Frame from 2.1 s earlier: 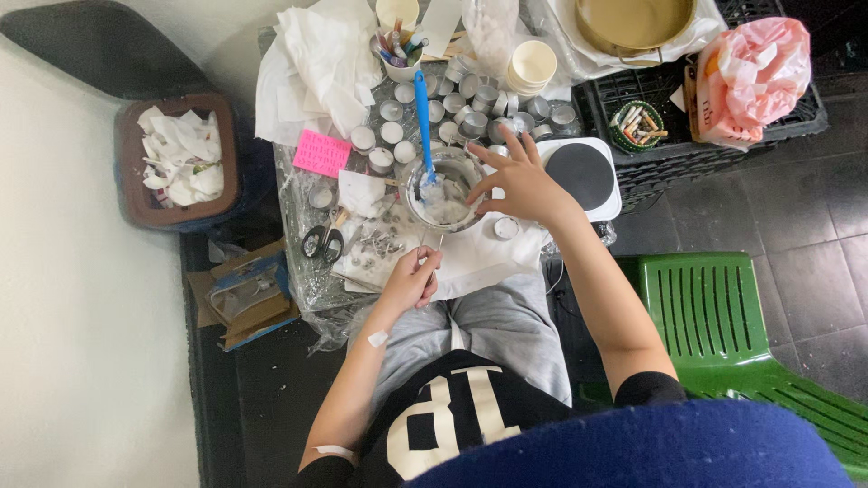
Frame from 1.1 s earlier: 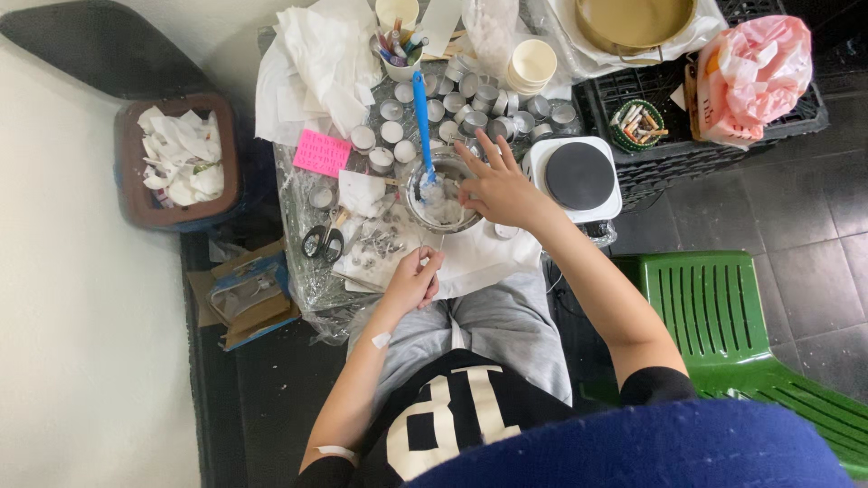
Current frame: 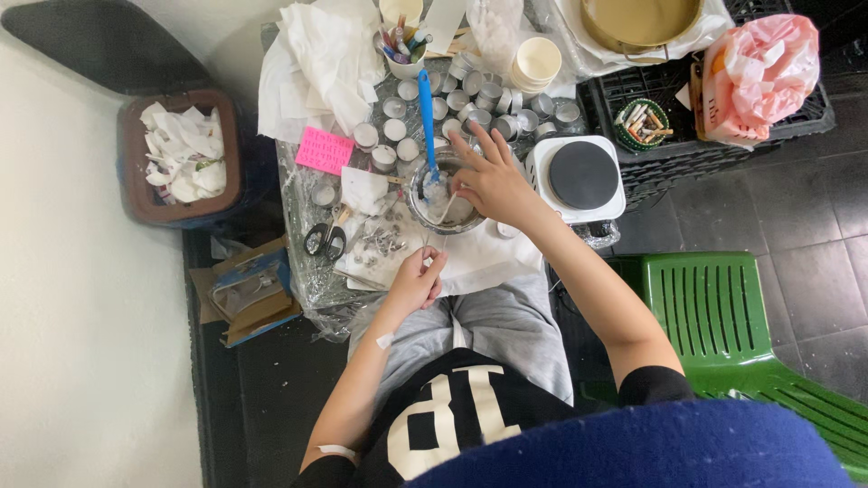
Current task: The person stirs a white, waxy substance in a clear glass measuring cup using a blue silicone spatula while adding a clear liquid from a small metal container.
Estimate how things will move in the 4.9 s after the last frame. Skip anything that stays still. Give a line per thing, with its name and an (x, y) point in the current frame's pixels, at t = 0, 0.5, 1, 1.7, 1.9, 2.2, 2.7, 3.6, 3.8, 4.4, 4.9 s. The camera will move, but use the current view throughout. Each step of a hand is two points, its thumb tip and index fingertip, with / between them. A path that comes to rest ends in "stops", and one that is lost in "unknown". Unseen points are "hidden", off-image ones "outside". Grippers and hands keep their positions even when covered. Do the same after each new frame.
blue silicone spatula: (429, 125) (429, 125) (429, 125) (429, 125) (429, 125) (429, 125) (429, 125) (443, 140) (460, 162) (496, 186) (515, 188)
right hand: (457, 197)/(461, 189) (461, 180)/(462, 171) (449, 181)/(450, 173) (467, 200)/(460, 185) (492, 181)/(490, 162) (474, 204)/(474, 182) (442, 197)/(444, 190) (433, 132)/(439, 119) (451, 164)/(460, 148) (499, 177)/(514, 171) (527, 181)/(544, 177)

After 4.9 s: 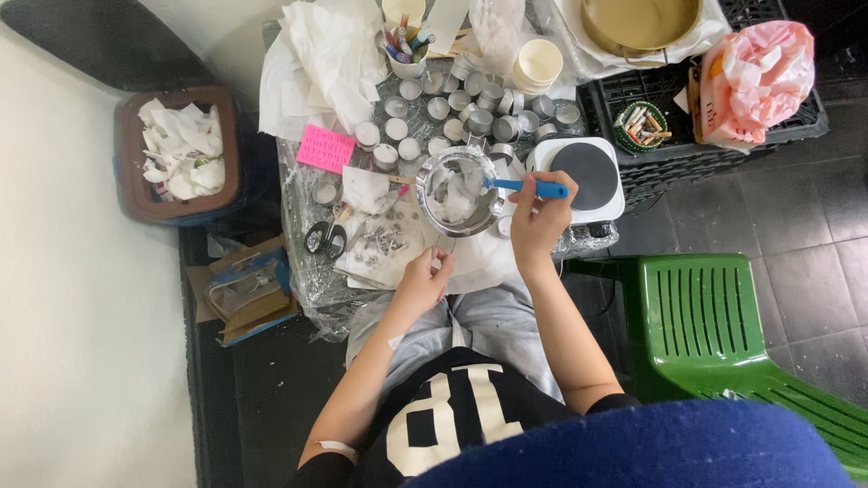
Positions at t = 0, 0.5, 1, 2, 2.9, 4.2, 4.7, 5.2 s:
blue silicone spatula: (515, 186) (494, 193) (523, 204) (484, 167) (492, 157) (487, 177) (486, 173) (503, 182)
left hand: (454, 260)/(448, 267) (450, 255)/(446, 264) (449, 254)/(444, 264) (449, 253)/(442, 263) (443, 260)/(438, 238) (442, 254)/(432, 252) stops
right hand: (528, 179)/(545, 175) (496, 191)/(512, 190) (533, 196)/(546, 194) (491, 164)/(489, 162) (510, 148)/(509, 146) (510, 159)/(496, 169) (500, 157)/(494, 168) (519, 166)/(512, 177)

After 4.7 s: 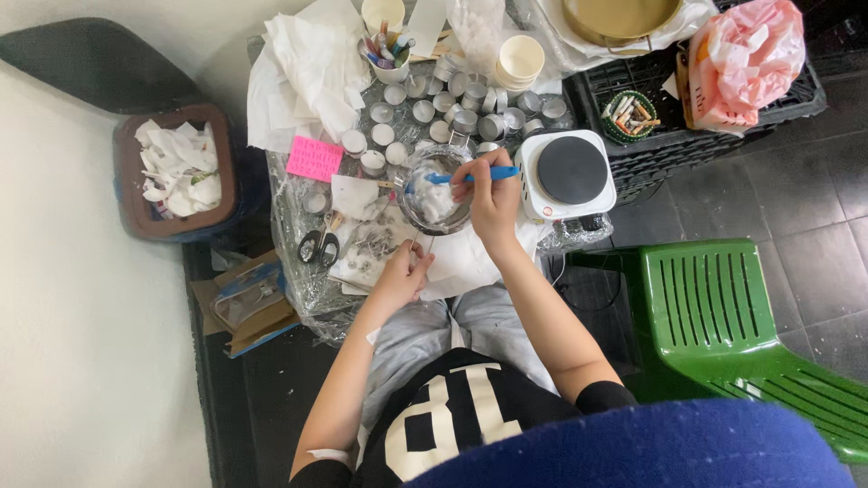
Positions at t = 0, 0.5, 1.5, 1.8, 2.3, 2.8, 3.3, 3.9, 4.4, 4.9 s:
blue silicone spatula: (468, 178) (486, 185) (485, 195) (463, 198) (478, 210) (466, 205) (480, 195) (459, 186) (472, 186) (478, 185)
right hand: (481, 161)/(477, 171) (501, 169)/(496, 180) (493, 188)/(487, 190) (470, 199)/(468, 197) (497, 218)/(489, 215) (472, 196)/(471, 199) (489, 182)/(484, 185) (458, 168)/(459, 175) (472, 169)/(472, 174) (482, 169)/(478, 175)

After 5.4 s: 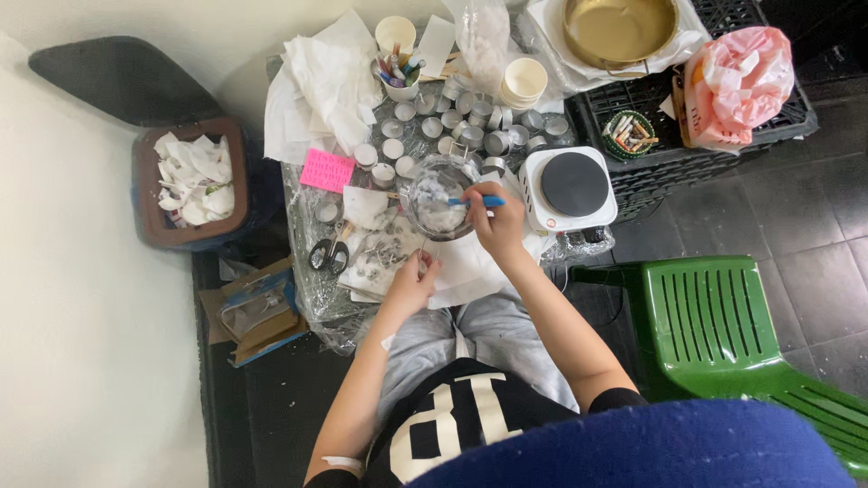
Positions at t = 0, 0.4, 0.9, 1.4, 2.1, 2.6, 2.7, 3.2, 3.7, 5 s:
blue silicone spatula: (469, 202) (485, 198) (498, 199) (481, 195) (490, 198) (489, 200) (496, 200) (484, 198) (493, 189) (508, 222)
right hand: (474, 191)/(470, 197) (492, 182)/(490, 185) (512, 183)/(506, 186) (487, 174)/(485, 176) (494, 185)/(493, 190) (493, 180)/(491, 186) (504, 180)/(499, 188) (487, 176)/(486, 183) (502, 164)/(496, 172) (523, 202)/(514, 212)

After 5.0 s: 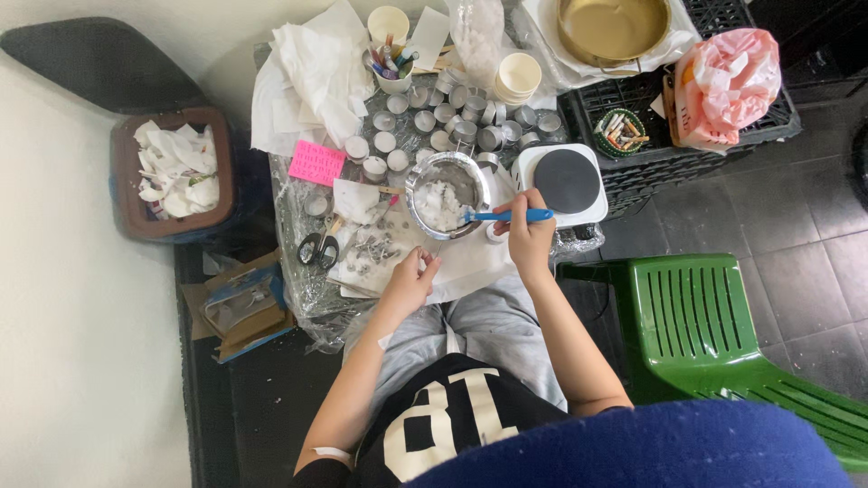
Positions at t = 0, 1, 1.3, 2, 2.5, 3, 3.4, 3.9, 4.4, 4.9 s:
blue silicone spatula: (505, 216) (494, 198) (496, 200) (511, 215) (520, 214) (511, 210) (493, 212) (493, 222) (495, 227) (497, 234)
thin stick with pink end: (387, 210) (387, 210) (387, 210) (387, 210) (383, 219) (378, 229) (428, 226) (439, 219) stops
left hand: (440, 261)/(431, 267) (438, 267)/(427, 272) (437, 267)/(426, 273) (393, 253)/(390, 248) (387, 204)/(386, 192) (375, 230)/(370, 233) (415, 241)/(421, 225) (442, 226)/(439, 224) (445, 230)/(441, 233) (443, 234)/(439, 238)
right hand: (520, 195)/(510, 205) (529, 172)/(507, 190) (533, 177)/(511, 194) (545, 198)/(528, 213) (566, 203)/(546, 217) (553, 198)/(520, 209) (520, 211)/(510, 216) (524, 230)/(513, 232) (525, 235)/(515, 238) (526, 241)/(517, 241)

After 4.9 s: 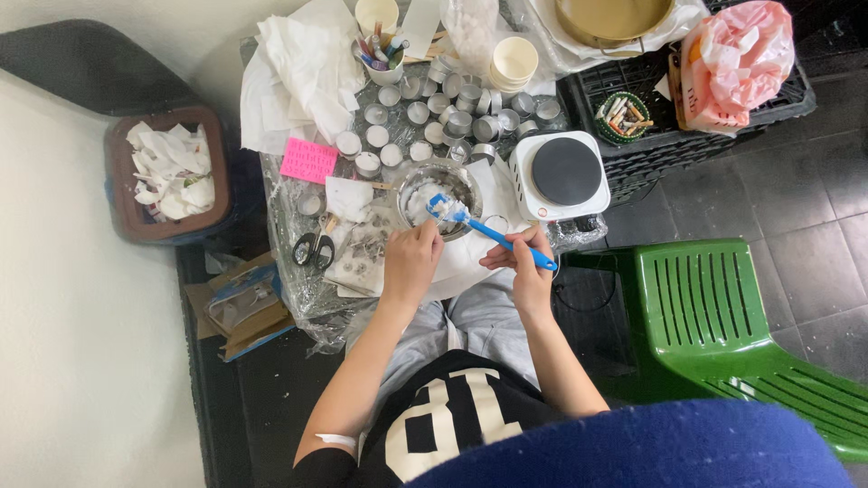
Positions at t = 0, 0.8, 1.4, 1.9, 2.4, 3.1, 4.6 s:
blue silicone spatula: (491, 233) (486, 232) (469, 229) (467, 225) (461, 226) (467, 224) (475, 230)
thin stick with pink end: (437, 217) (428, 217) (428, 215) (406, 205) (412, 208) (404, 201) (411, 210)
left hand: (436, 234)/(431, 239) (425, 232)/(419, 231) (429, 231)/(424, 235) (414, 225)/(407, 230) (424, 229)/(417, 231) (413, 224)/(406, 224) (410, 230)/(404, 232)
right hand: (520, 239)/(511, 240) (516, 239)/(507, 238) (490, 233)/(482, 233) (484, 240)/(487, 231) (481, 243)/(481, 235) (481, 248)/(477, 239) (507, 237)/(494, 243)

